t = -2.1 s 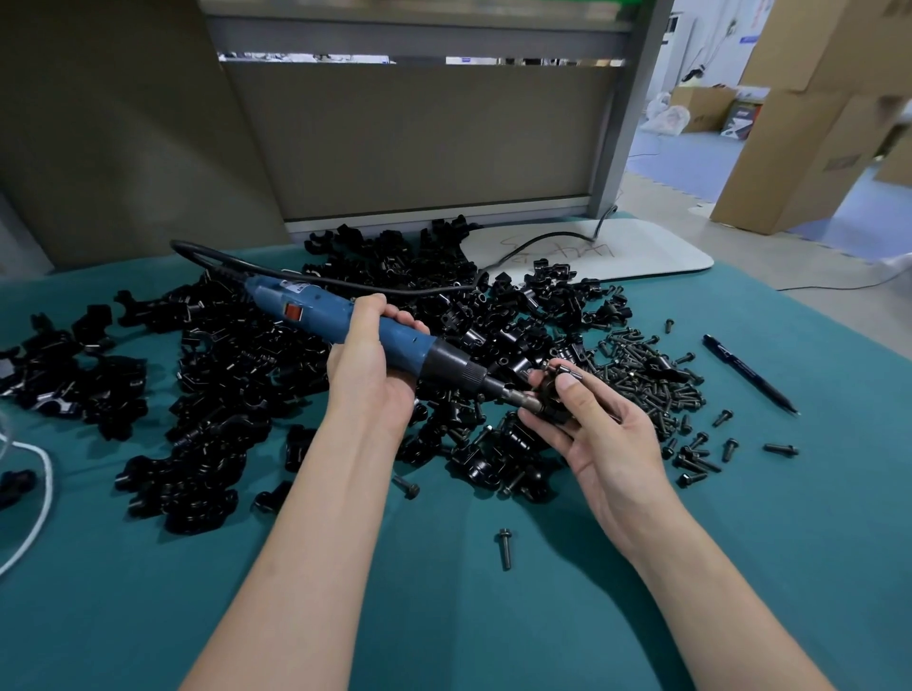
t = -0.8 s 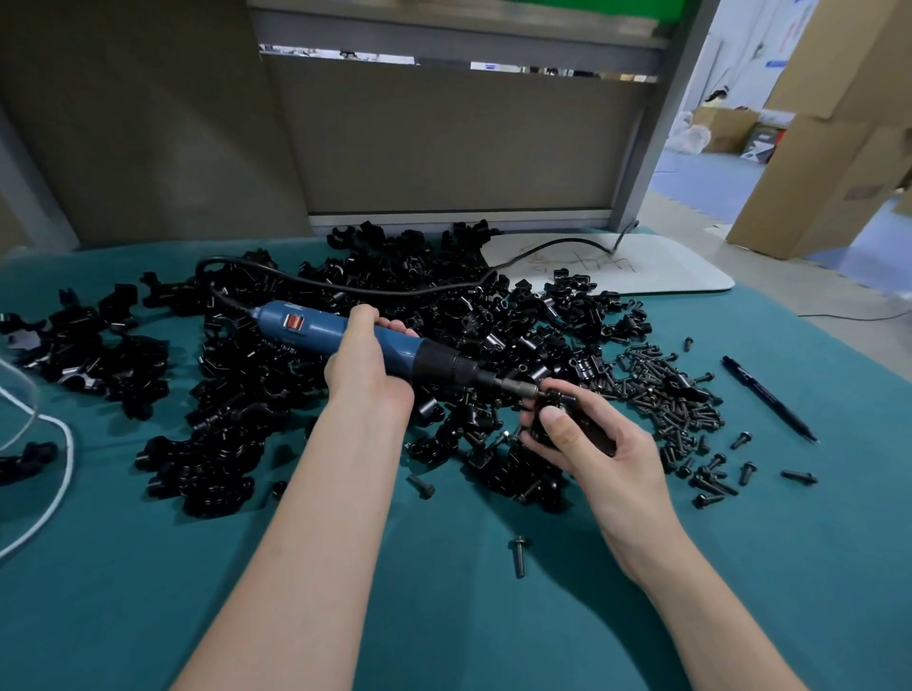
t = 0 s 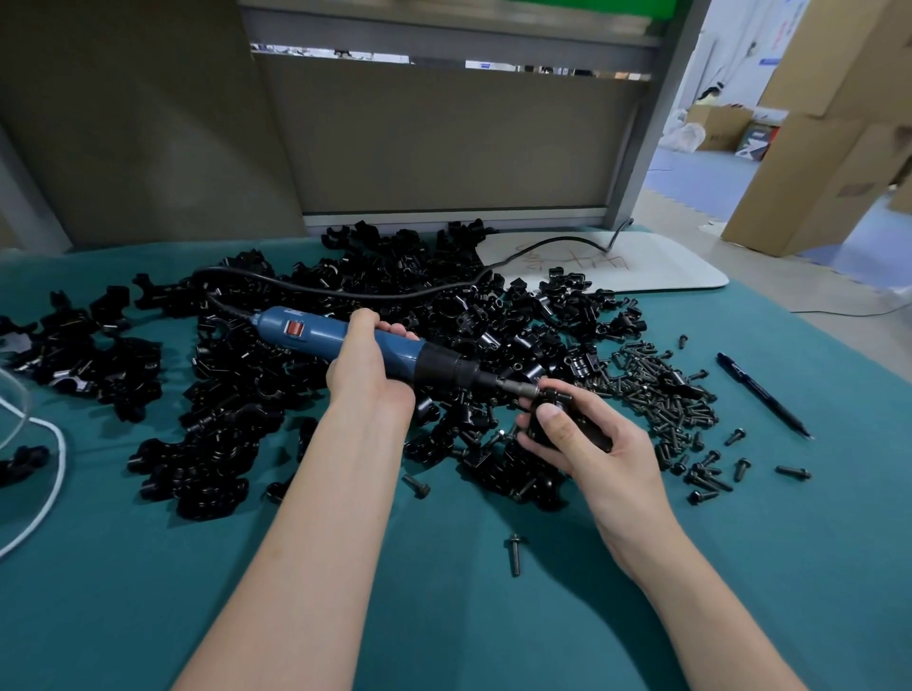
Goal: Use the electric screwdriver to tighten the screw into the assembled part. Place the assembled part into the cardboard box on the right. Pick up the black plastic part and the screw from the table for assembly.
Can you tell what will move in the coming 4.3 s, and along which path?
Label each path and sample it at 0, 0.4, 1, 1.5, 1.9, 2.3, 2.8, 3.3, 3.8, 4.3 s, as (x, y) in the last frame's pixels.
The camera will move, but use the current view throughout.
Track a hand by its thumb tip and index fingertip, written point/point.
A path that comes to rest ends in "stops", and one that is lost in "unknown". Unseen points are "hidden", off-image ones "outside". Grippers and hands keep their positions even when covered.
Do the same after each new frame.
blue electric screwdriver: (388, 353) (389, 354) (387, 364) (379, 365) (375, 388) stops
assembled black clamp: (564, 417) (566, 419) (557, 426) (566, 425) (574, 432) (597, 471) (687, 529) outside hidden hidden
left hand: (394, 316)/(384, 327) (395, 317)/(387, 328) (383, 323)/(377, 332) (362, 315)/(349, 316) (533, 318)/(534, 301) (611, 501)/(605, 423) (718, 575)/(712, 517) outside outside (553, 514)/(570, 459)
right hand: (549, 406)/(537, 378) (547, 406)/(536, 380) (528, 424)/(523, 389) (604, 378)/(556, 380) (610, 380)/(565, 383) (636, 403)/(581, 412) (712, 487)/(668, 501) outside outside (633, 505)/(615, 469)

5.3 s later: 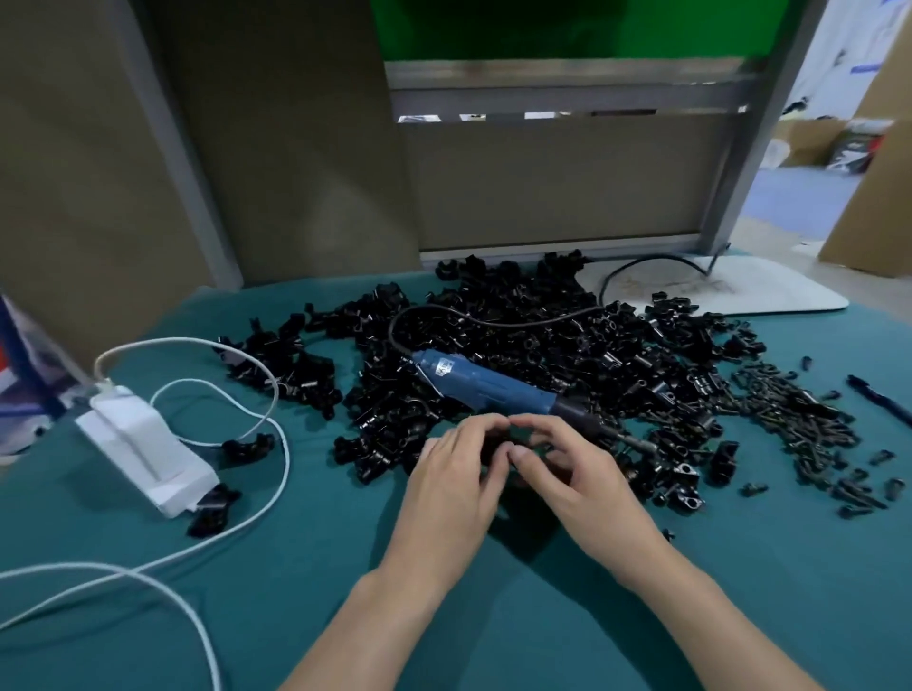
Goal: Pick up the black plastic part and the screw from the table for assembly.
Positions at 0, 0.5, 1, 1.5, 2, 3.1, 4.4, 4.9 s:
black plastic clamp body: (510, 445) (521, 462) (528, 458) (576, 437) (549, 439) (571, 450) (551, 439) (562, 452)
black plastic clamp half: hidden hidden (273, 346) (444, 362) (530, 443) (484, 441) (536, 441) (546, 453)
left hand: (508, 447)/(510, 421) (332, 369)/(309, 337) (297, 362)/(292, 357) (434, 369)/(438, 346) (563, 465)/(555, 414) (493, 440)/(485, 424) (566, 461)/(543, 420) (560, 480)/(547, 429)
right hand: (513, 450)/(502, 426) (521, 444)/(514, 426) (524, 440)/(517, 425) (578, 411)/(547, 406) (548, 431)/(527, 414) (582, 439)/(556, 405) (549, 431)/(528, 416) (563, 438)/(530, 423)

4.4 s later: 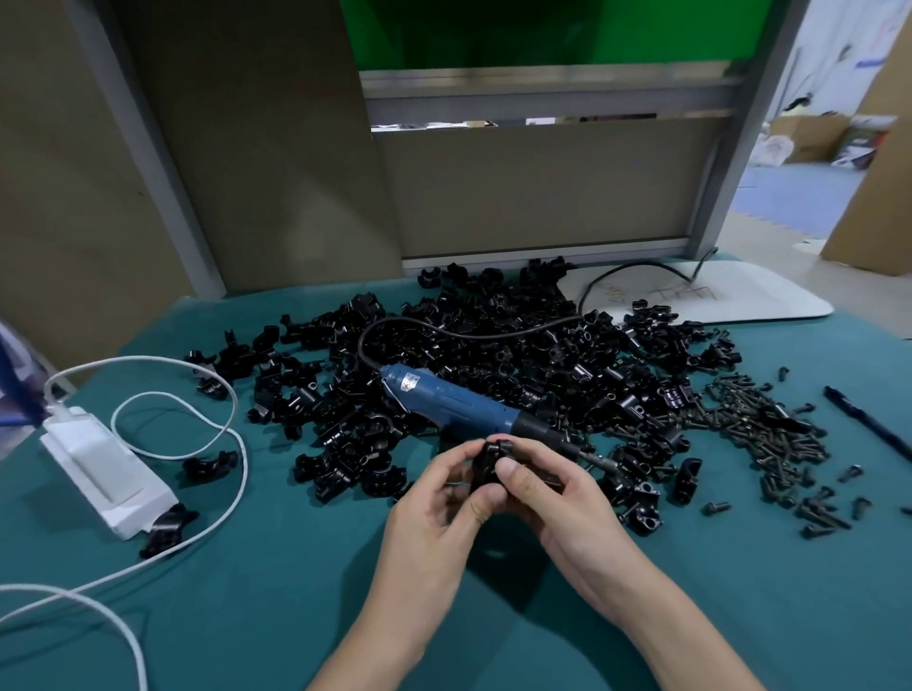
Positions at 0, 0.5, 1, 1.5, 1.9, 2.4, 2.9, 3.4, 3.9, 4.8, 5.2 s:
black plastic clamp body: (502, 462) (511, 476) (584, 461) (796, 460) (740, 455) (695, 463) (610, 516) (606, 523) stops
black plastic clamp half: (484, 464) (493, 477) (575, 463) (784, 455) (731, 449) (688, 461) (597, 518) (594, 527) stops
dark metal screw: hidden hidden hidden hidden (606, 526) (592, 512) (577, 496) (576, 501) stops
left hand: (511, 487)/(494, 443) (507, 505)/(497, 452) (494, 498)/(491, 451) (635, 530)/(624, 501) (636, 534)/(625, 509) (628, 501)/(617, 495) (575, 515)/(580, 502) (562, 504)/(578, 499) (562, 497)/(569, 510) (566, 501)/(576, 518) (566, 499)/(572, 525)
right hand: (495, 456)/(482, 437) (505, 465)/(481, 445) (594, 445)/(565, 431) (824, 443)/(769, 427) (754, 434)/(718, 431) (698, 444)/(681, 439) (599, 507)/(584, 485) (595, 523)/(585, 494) (583, 525)/(581, 500) (588, 522)/(587, 500) (585, 531)/(580, 503)

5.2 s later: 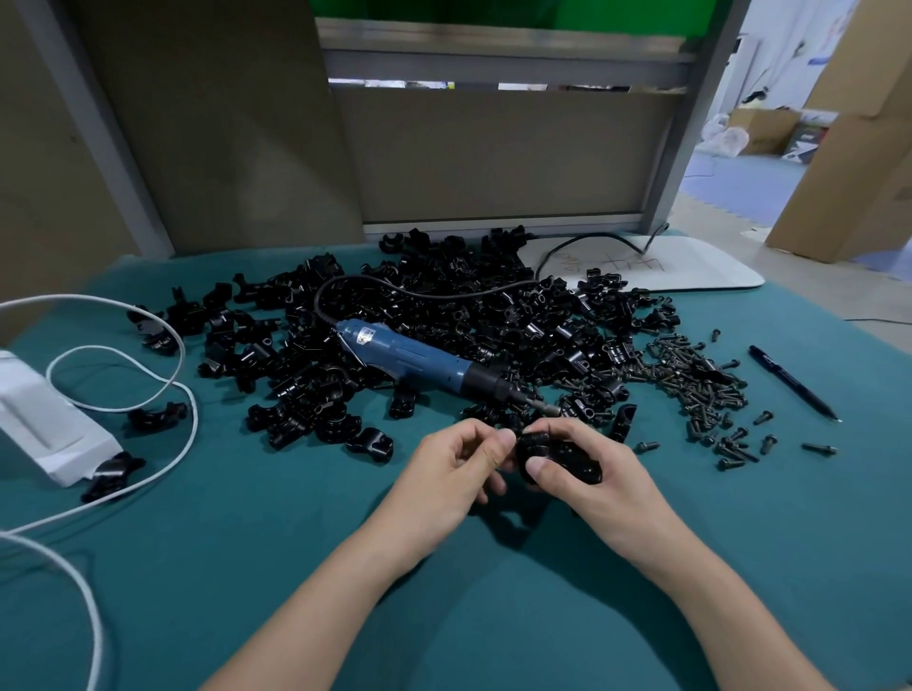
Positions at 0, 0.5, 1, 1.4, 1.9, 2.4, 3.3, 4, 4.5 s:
black plastic clamp body: (547, 454) (548, 453) (545, 457) (546, 461) (740, 400) (737, 411) (564, 434) stops
black plastic clamp half: (532, 454) (533, 453) (531, 457) (535, 463) (732, 396) (732, 407) (556, 435) stops
left hand: (510, 434)/(514, 459) (515, 431)/(515, 452) (513, 439)/(512, 458) (517, 438)/(516, 442) (621, 354)/(613, 357) (630, 373)/(624, 361) (537, 437)/(542, 426) (549, 439)/(533, 459) (537, 437)/(538, 449)
right hand: (524, 461)/(521, 436) (528, 458)/(524, 433) (530, 460)/(519, 435) (536, 449)/(516, 427) (763, 381)/(729, 367) (763, 397)/(731, 383) (570, 404)/(539, 405) (561, 411)/(534, 406) (559, 413)/(536, 408)

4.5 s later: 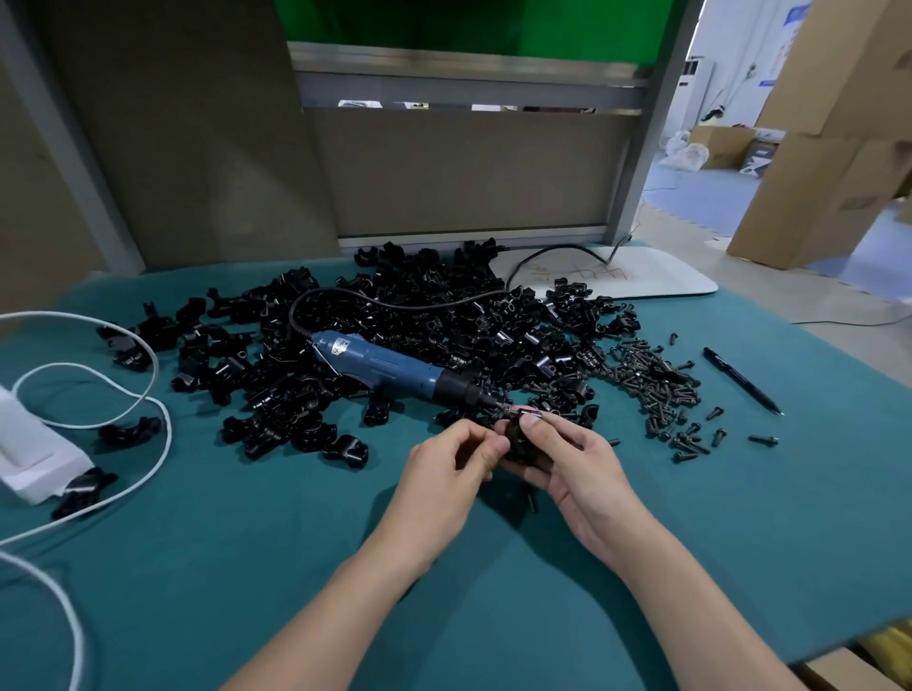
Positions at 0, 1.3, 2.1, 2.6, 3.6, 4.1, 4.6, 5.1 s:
left hand: (504, 437)/(506, 448) (501, 439)/(497, 438) (502, 445)/(503, 455) (513, 455)/(508, 449) (500, 455)/(494, 477) (506, 462)/(498, 457) (498, 462)/(495, 484) (506, 464)/(495, 461)
right hand: (523, 413)/(503, 409) (519, 416)/(499, 408) (518, 415)/(501, 414) (529, 416)/(504, 415) (516, 426)/(498, 414) (520, 423)/(498, 414) (506, 437)/(491, 418) (512, 430)/(494, 424)

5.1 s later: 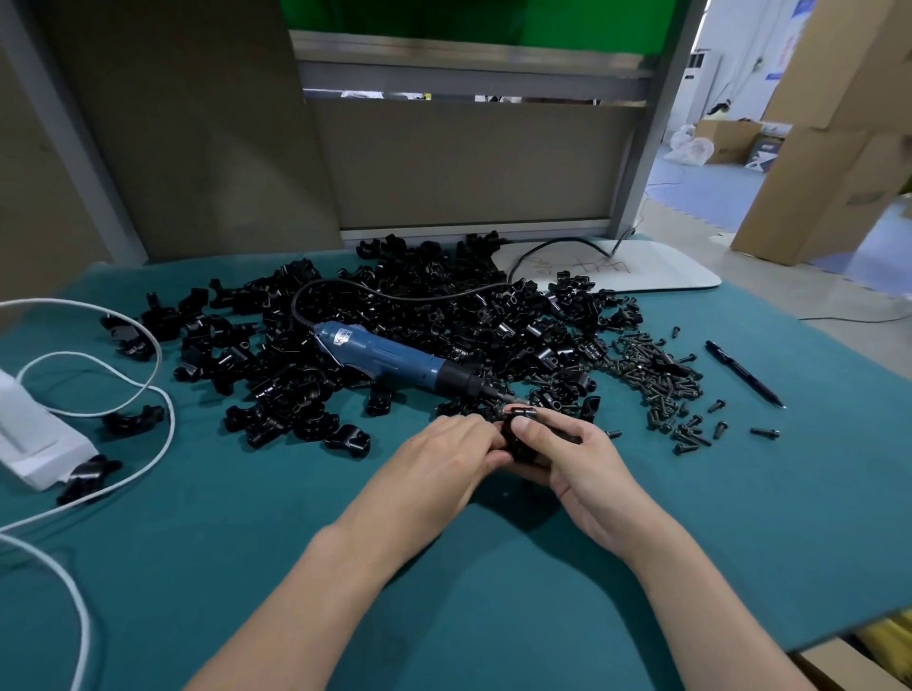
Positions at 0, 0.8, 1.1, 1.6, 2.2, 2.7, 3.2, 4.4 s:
black plastic clamp body: (523, 435) (519, 436) (520, 438) (520, 437) (518, 438) (520, 437) (517, 446) (556, 412)
black plastic clamp half: (514, 436) (506, 435) (507, 437) (506, 436) (505, 436) (506, 436) (503, 446) (544, 412)
dark metal screw: hidden hidden hidden hidden hidden hidden (491, 434) (441, 435)
left hand: (507, 454)/(496, 451) (483, 413)/(487, 444) (478, 417)/(485, 444) (485, 412)/(491, 421) (484, 422)/(485, 444) (485, 420)/(489, 440) (478, 414)/(483, 457) (408, 383)/(406, 390)
right hand: (513, 419)/(495, 414) (493, 440)/(487, 410) (491, 446)/(484, 416) (497, 437)/(488, 413) (490, 444)/(485, 419) (493, 441)/(486, 410) (483, 459)/(477, 421) (551, 396)/(535, 382)

